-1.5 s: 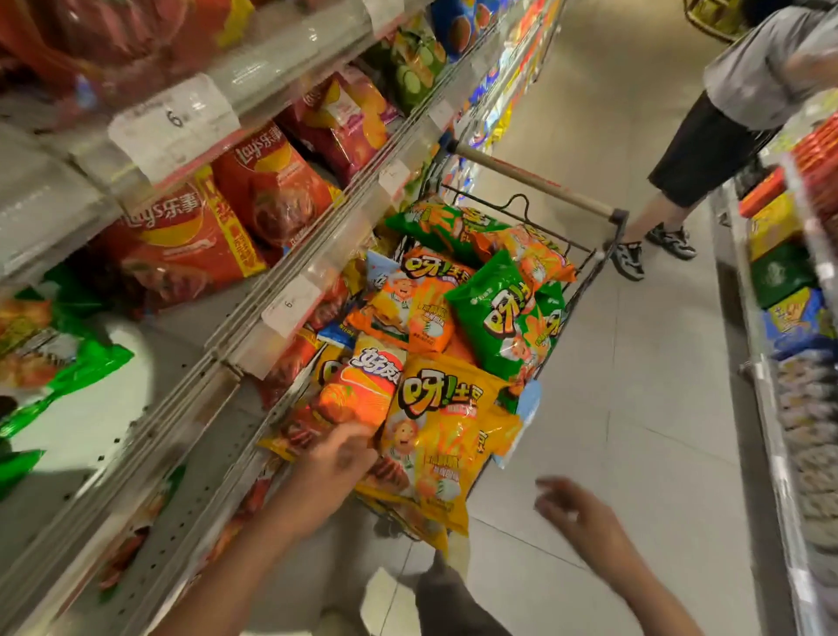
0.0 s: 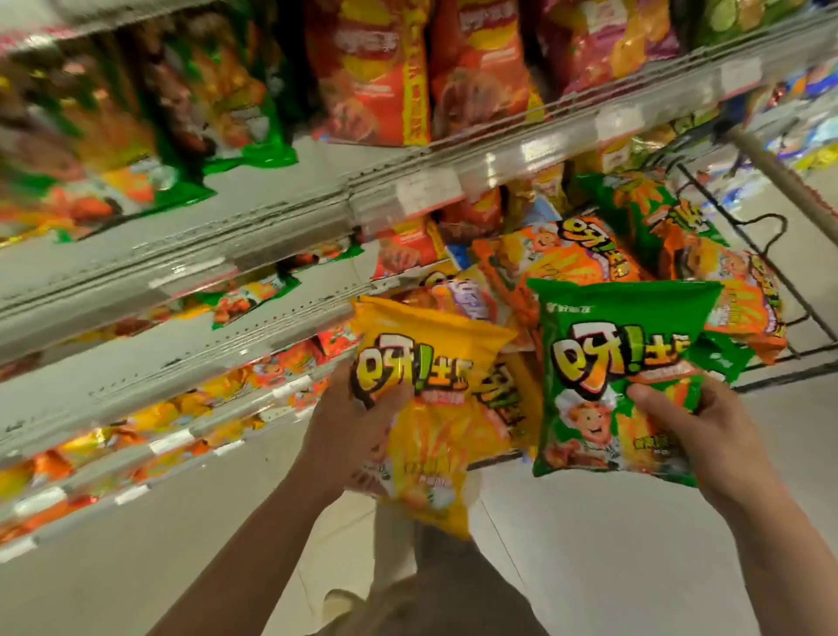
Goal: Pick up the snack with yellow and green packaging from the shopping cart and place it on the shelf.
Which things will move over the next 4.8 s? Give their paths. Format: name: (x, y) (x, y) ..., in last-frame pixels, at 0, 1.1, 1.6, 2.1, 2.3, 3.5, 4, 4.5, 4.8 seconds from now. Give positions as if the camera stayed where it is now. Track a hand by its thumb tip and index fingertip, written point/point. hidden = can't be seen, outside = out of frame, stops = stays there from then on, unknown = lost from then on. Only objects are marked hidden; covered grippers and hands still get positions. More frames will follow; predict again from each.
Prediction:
yellow potato stick bag: (419, 407) (137, 509) (189, 420) (203, 410) (201, 401) (68, 422) (121, 355) (146, 334) (142, 330)
green potato stick bag: (622, 380) (293, 415) (303, 293) (343, 279) (334, 279) (326, 268) stops
left hand: (410, 383)/(388, 357) (75, 507)/(60, 499) (151, 410)/(143, 417) (166, 398)/(159, 394) (165, 391)/(155, 383) (26, 402)/(34, 394) (68, 332)/(64, 331) (114, 326)/(123, 325) (131, 338)/(145, 334)
right hand: (638, 393)/(638, 380) (277, 414)/(301, 378) (332, 279)/(318, 283) (379, 247)/(380, 246) (369, 252)/(363, 257) (177, 395)/(182, 355) (195, 394)/(203, 346) (194, 398)/(195, 350) (199, 393)/(190, 347)

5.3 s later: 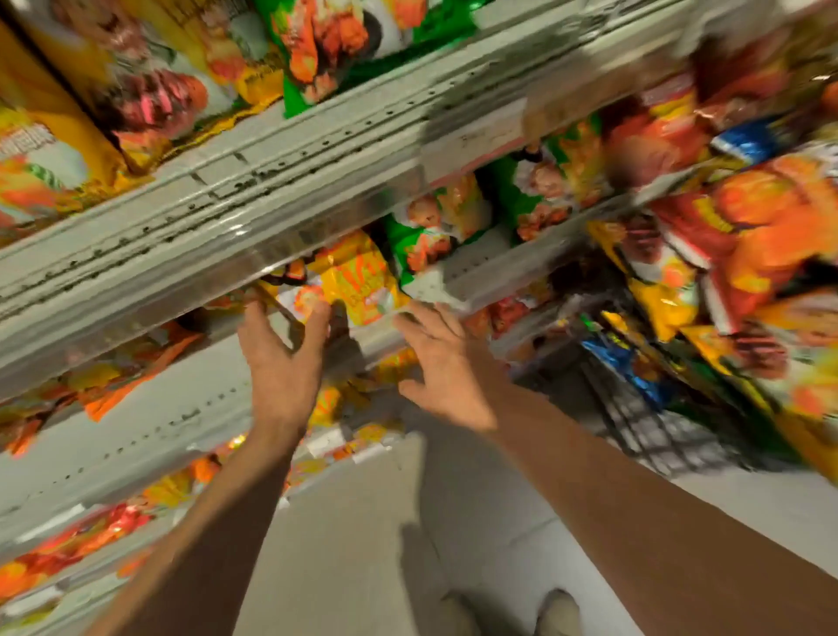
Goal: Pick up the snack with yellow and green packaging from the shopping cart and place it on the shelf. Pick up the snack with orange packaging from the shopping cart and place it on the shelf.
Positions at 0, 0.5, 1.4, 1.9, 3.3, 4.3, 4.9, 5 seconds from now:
orange potato stick bag: outside outside outside outside outside (2, 466) (17, 472) (21, 471)
orange potato stick bag: hidden outside outside outside (243, 599) (80, 417) (16, 456) (10, 460)
left hand: (331, 314)/(286, 298) (675, 282)/(676, 243) outside outside outside outside outside outside
right hand: (404, 386)/(401, 315) outside outside outside (287, 545)/(283, 510) (120, 339)/(98, 364) (70, 412)/(61, 397) (66, 409)/(70, 397)

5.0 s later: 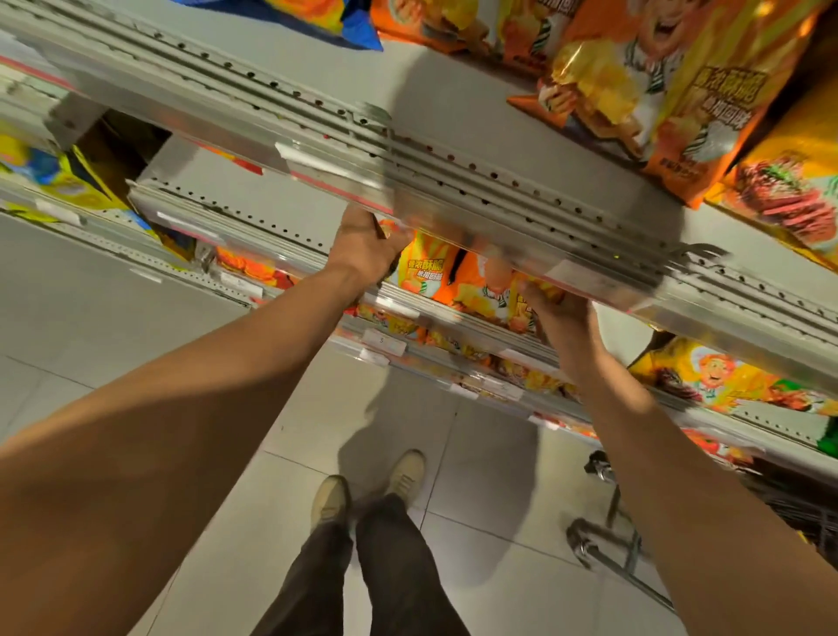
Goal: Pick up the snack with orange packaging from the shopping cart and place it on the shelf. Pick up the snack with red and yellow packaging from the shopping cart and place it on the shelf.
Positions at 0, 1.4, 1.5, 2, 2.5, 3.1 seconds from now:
orange potato stick bag: (495, 294) (538, 307) stops
left hand: (409, 233)/(389, 237) outside outside outside outside outside
right hand: (523, 279)/(536, 276) outside outside outside outside outside

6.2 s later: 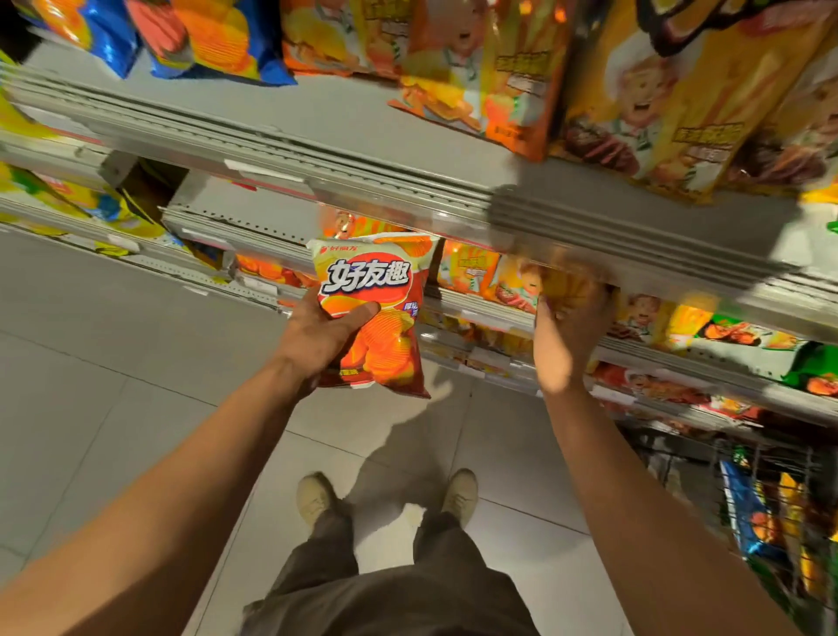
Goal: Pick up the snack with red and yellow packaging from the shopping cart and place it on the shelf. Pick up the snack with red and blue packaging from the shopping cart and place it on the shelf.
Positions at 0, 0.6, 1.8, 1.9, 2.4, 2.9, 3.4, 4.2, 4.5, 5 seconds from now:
red and cream chip bag: (373, 312) (240, 231) (271, 197) (273, 196) (282, 191) (276, 207) stops
yellow potato stick bag: (572, 291) (549, 282) stops
left hand: (372, 305)/(353, 284) (237, 214)/(235, 200) (259, 167)/(278, 174) (260, 177)/(273, 175) (278, 177)/(276, 162) (247, 176)/(252, 182) (506, 419)/(520, 384) outside outside outside
right hand: (535, 297)/(566, 283) (311, 268)/(319, 239) (299, 281)/(306, 238) (301, 281)/(308, 238) (264, 267)/(268, 218) (253, 276)/(261, 224) (494, 510)/(559, 486) outside outside outside

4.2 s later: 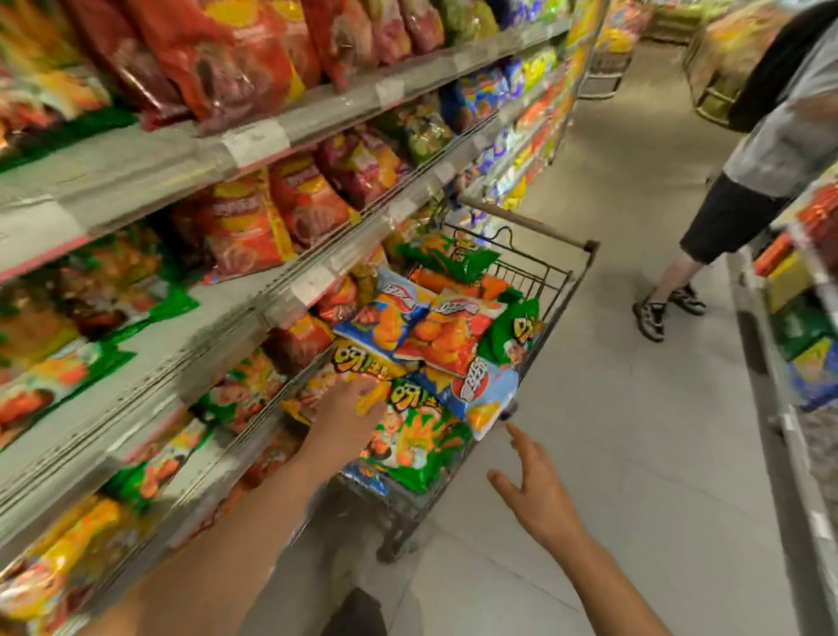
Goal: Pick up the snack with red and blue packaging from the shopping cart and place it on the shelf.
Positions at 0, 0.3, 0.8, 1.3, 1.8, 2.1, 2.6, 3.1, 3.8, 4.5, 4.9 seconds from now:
red and cream chip bag: (452, 330) (452, 330) (457, 327) (458, 307) (401, 337) (382, 403) (313, 485) (281, 559) outside hidden hidden
blue and red chip bag: (478, 393) (478, 393) (473, 406) (471, 417) (462, 397) (468, 406) (433, 428) (390, 464) outside outside outside
left hand: (382, 398)/(377, 384) (399, 345)/(391, 336) (447, 323)/(423, 319) (450, 305)/(440, 302) (391, 342)/(367, 339) (372, 407)/(355, 389) (303, 490)/(263, 494) (277, 557)/(250, 560) outside unknown
right hand: (490, 467)/(511, 423) (479, 396)/(500, 371) (470, 369)/(480, 357) (459, 380)/(456, 366) (467, 386)/(468, 372) (471, 399)/(474, 382) (440, 432)/(433, 404) (401, 464)/(391, 440) outside unknown

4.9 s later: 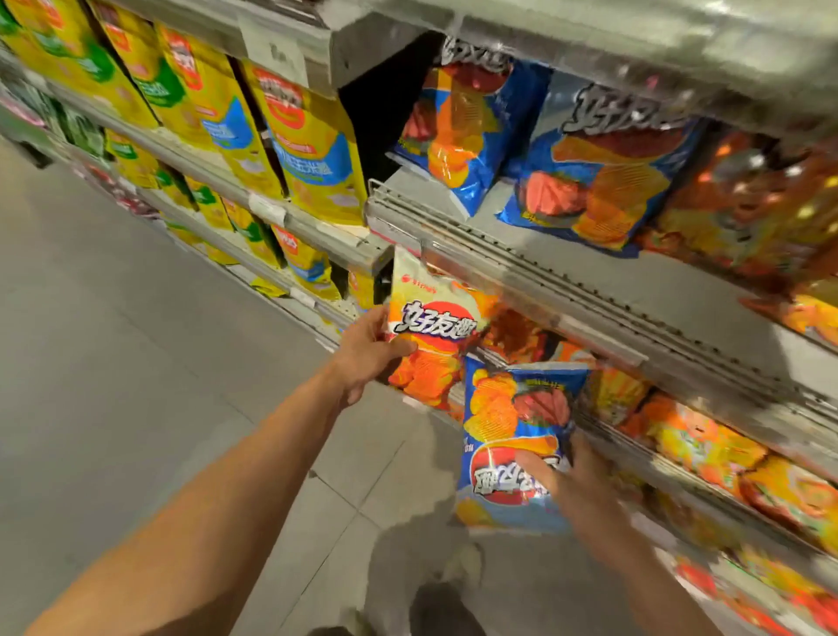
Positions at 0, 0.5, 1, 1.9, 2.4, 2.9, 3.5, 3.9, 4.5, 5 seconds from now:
red and cream chip bag: (435, 330) (436, 314) (438, 294) (424, 289) stops
blue and red chip bag: (520, 443) (499, 388) (491, 379) (472, 405) (555, 356) (552, 264) (437, 146) (446, 149) (444, 145) (455, 151)
left hand: (411, 355)/(408, 325) (420, 304)/(423, 294) (424, 271)/(419, 273) (425, 337)/(436, 300) (437, 239)/(461, 201) (540, 253)/(559, 179) (429, 125)/(425, 127) (436, 135)/(430, 136) (406, 86)/(417, 96) (427, 104)/(420, 130)
right hand: (517, 453)/(539, 418) (496, 393)/(518, 379) (489, 389)/(511, 374) (471, 414)/(497, 392) (561, 375)/(593, 312) (563, 198)/(539, 152) (520, 291)/(552, 240) (519, 299)/(547, 255) (509, 293)/(546, 243) (423, 254)/(457, 173)

